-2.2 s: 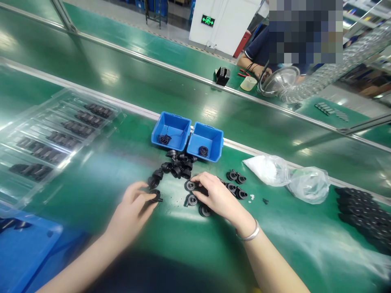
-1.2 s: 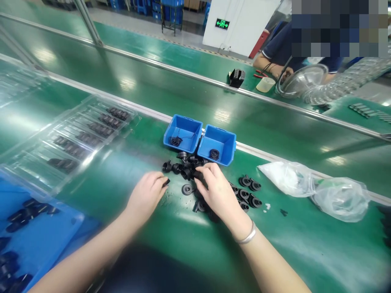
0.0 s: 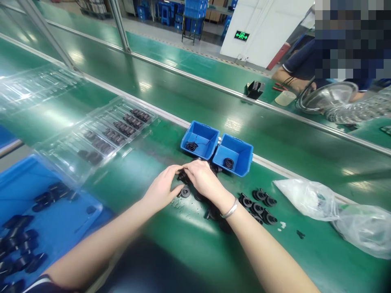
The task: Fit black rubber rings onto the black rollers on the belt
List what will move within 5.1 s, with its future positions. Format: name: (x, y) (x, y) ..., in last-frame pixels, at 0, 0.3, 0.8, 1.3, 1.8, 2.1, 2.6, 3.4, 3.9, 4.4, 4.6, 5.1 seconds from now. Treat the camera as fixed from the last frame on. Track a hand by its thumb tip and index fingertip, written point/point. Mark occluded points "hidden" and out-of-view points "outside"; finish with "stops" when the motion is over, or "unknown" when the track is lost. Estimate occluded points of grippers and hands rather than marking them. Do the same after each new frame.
black roller with tab: (181, 174) (181, 178) (179, 180) (188, 176) (184, 178) (189, 184) (199, 195) stops
black roller with tab: hidden hidden hidden hidden hidden hidden hidden (206, 173) (203, 180) (200, 184) stops
left hand: (182, 185)/(185, 169) (186, 181)/(188, 176) (187, 182)/(189, 170) (186, 181)/(190, 174) (184, 184)/(187, 173) (202, 189)/(202, 180) (195, 187)/(196, 176) (207, 176)/(210, 171) (206, 176)/(208, 178) (200, 166)/(204, 165) (201, 165)/(204, 162) (201, 168)/(202, 164)
right hand: (185, 170)/(182, 170) (191, 174)/(185, 168) (194, 180)/(191, 175) (201, 183)/(197, 170) (208, 183)/(205, 181) (207, 184)/(205, 185) (222, 183)/(221, 177) (218, 193)/(216, 184) (220, 192)/(220, 185) (212, 186)/(211, 176) (214, 186)/(210, 176) (215, 190)/(214, 180)

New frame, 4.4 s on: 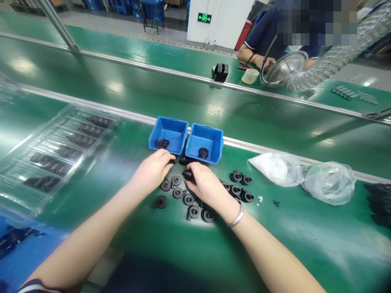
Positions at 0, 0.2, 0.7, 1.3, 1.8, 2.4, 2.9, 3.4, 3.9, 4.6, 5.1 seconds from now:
black roller with tab: (188, 174) (189, 176) (192, 177) (191, 181) (191, 184) (191, 184) (191, 184) (191, 184) (191, 184) (191, 184) hidden
black roller with tab: hidden hidden hidden hidden hidden (197, 169) (194, 171) (196, 172) (197, 174) (202, 177) hidden
black roller with tab: hidden hidden hidden (183, 161) (183, 161) (182, 161) (181, 160) (181, 162) (183, 166) (200, 208) (218, 250)
left hand: (171, 164)/(176, 161) (172, 162)/(176, 158) (174, 164)/(175, 161) (171, 165)/(175, 159) (168, 158)/(175, 157) (181, 166)/(183, 166) (184, 153)/(185, 154) (186, 152)/(188, 158) (188, 158)/(189, 162) (182, 174)/(184, 173) (226, 266)/(227, 260)
right hand: (188, 180)/(185, 170) (189, 180)/(183, 171) (191, 183)/(188, 174) (191, 188)/(189, 177) (198, 169)/(195, 161) (197, 175)/(196, 167) (195, 168)/(199, 175) (206, 169)/(203, 173) (197, 180)/(195, 170) (232, 173)/(233, 163) (219, 192)/(220, 179)

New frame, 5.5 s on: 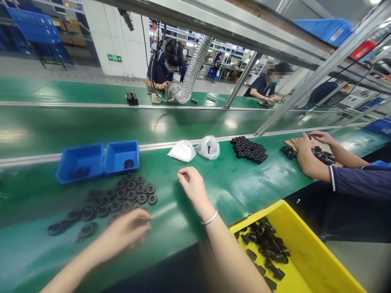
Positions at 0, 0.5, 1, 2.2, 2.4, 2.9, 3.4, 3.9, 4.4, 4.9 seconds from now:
black roller with tab: (155, 217) (167, 205) (160, 201) (163, 204) (161, 203) (161, 204) (163, 204) (164, 197) (163, 197) (159, 197)
tiny white plastic insert: hidden (178, 179) (179, 181) (179, 187) (180, 188) (165, 207) (166, 206) (168, 204) (167, 204) hidden
tiny black pin: hidden hidden hidden hidden hidden hidden hidden (191, 174) (190, 173) (168, 203)
left hand: (152, 224)/(153, 222) (171, 199)/(175, 202) (170, 204)/(171, 204) (173, 209)/(174, 204) (171, 207)/(172, 205) (168, 213)/(170, 203) (167, 215)/(172, 203) (172, 204)/(173, 202) stops
right hand: (175, 175)/(174, 174) (179, 179)/(178, 184) (182, 181)/(180, 183) (182, 186)/(182, 190) (182, 186)/(182, 190) (170, 210)/(165, 209) (168, 213)/(163, 212) (194, 175)/(192, 176) (192, 175)/(191, 176) (174, 201)/(172, 202)

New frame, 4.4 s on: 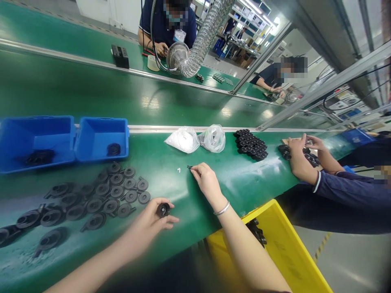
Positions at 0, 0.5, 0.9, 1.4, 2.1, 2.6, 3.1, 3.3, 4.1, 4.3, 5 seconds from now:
black roller with tab: (162, 210) (162, 210) (164, 211) (163, 209) (199, 192) (218, 183) (273, 155) stops
black roller with tab: (144, 197) (144, 197) (144, 197) (144, 197) (144, 197) (144, 197) (150, 201) (152, 202) (165, 211) (160, 208) (157, 207)
tiny white plastic insert: hidden hidden hidden hidden hidden hidden hidden hidden (180, 170) (172, 192) (166, 198)
tiny black pin: (190, 168) (165, 208) hidden hidden hidden hidden hidden hidden hidden hidden hidden
left hand: (171, 212)/(170, 205) (169, 214)/(169, 205) (165, 218)/(169, 205) (164, 217)/(169, 206) (169, 220)/(171, 210) (181, 221)/(181, 197) unknown
right hand: (193, 170)/(191, 171) (172, 206)/(169, 207) (168, 215)/(161, 212) (169, 226)/(158, 210) (165, 234)/(162, 216) (216, 190)/(219, 183) (264, 170)/(268, 169) (238, 172)/(238, 169) (184, 171)/(181, 175) (176, 189)/(175, 194) (158, 206)/(158, 213)

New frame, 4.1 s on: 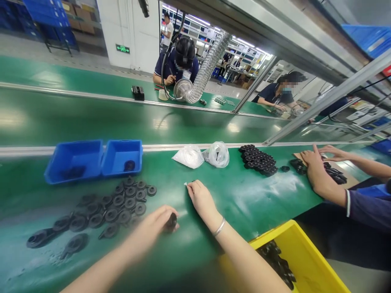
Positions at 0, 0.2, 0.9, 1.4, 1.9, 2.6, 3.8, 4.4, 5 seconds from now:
black roller with tab: (171, 221) (167, 218) (164, 218) (168, 215) (169, 213) stops
tiny white plastic insert: (186, 184) (178, 203) (172, 209) (168, 214) (169, 211) hidden hidden hidden hidden
tiny black pin: hidden hidden hidden (198, 181) (196, 181) (169, 211) hidden hidden hidden
left hand: (173, 209)/(178, 218) (166, 204)/(174, 212) (165, 204)/(175, 207) (168, 205)/(175, 205) (171, 209)/(175, 205) (170, 218)/(175, 206) stops
right hand: (189, 185)/(187, 189) (182, 201)/(180, 206) (166, 216)/(165, 224) (202, 182)/(201, 182) (197, 186)/(195, 190) (173, 222)/(165, 214) (174, 229)/(165, 210) (177, 230)/(165, 211) (178, 230)/(165, 212)

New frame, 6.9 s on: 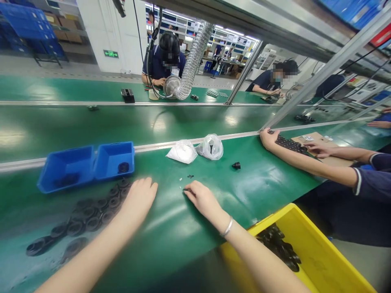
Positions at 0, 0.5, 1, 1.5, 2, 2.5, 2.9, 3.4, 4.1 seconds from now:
black roller with tab: (157, 202) (169, 218) (166, 217) (166, 214) (166, 215) (165, 213) (166, 213) (165, 214) (163, 213)
tiny white plastic insert: (182, 188) (179, 187) (179, 187) (165, 214) (165, 213) (166, 213) (165, 212) hidden hidden
tiny black pin: hidden hidden hidden hidden hidden (190, 178) (187, 178) (162, 212) hidden
left hand: (150, 191)/(157, 189) (170, 210)/(174, 211) (171, 222)/(173, 208) (164, 224)/(170, 207) (164, 223)/(172, 206) (170, 218)/(172, 204) (169, 218)/(172, 205) (167, 219)/(171, 207) (166, 217)/(170, 205)
right hand: (188, 191)/(187, 193) (182, 187)/(182, 189) (181, 186)/(181, 190) (168, 217)/(164, 218) (167, 220)/(161, 219) (192, 179)/(191, 181) (188, 182)/(189, 185) (167, 213)/(162, 214) (176, 221)/(165, 208)

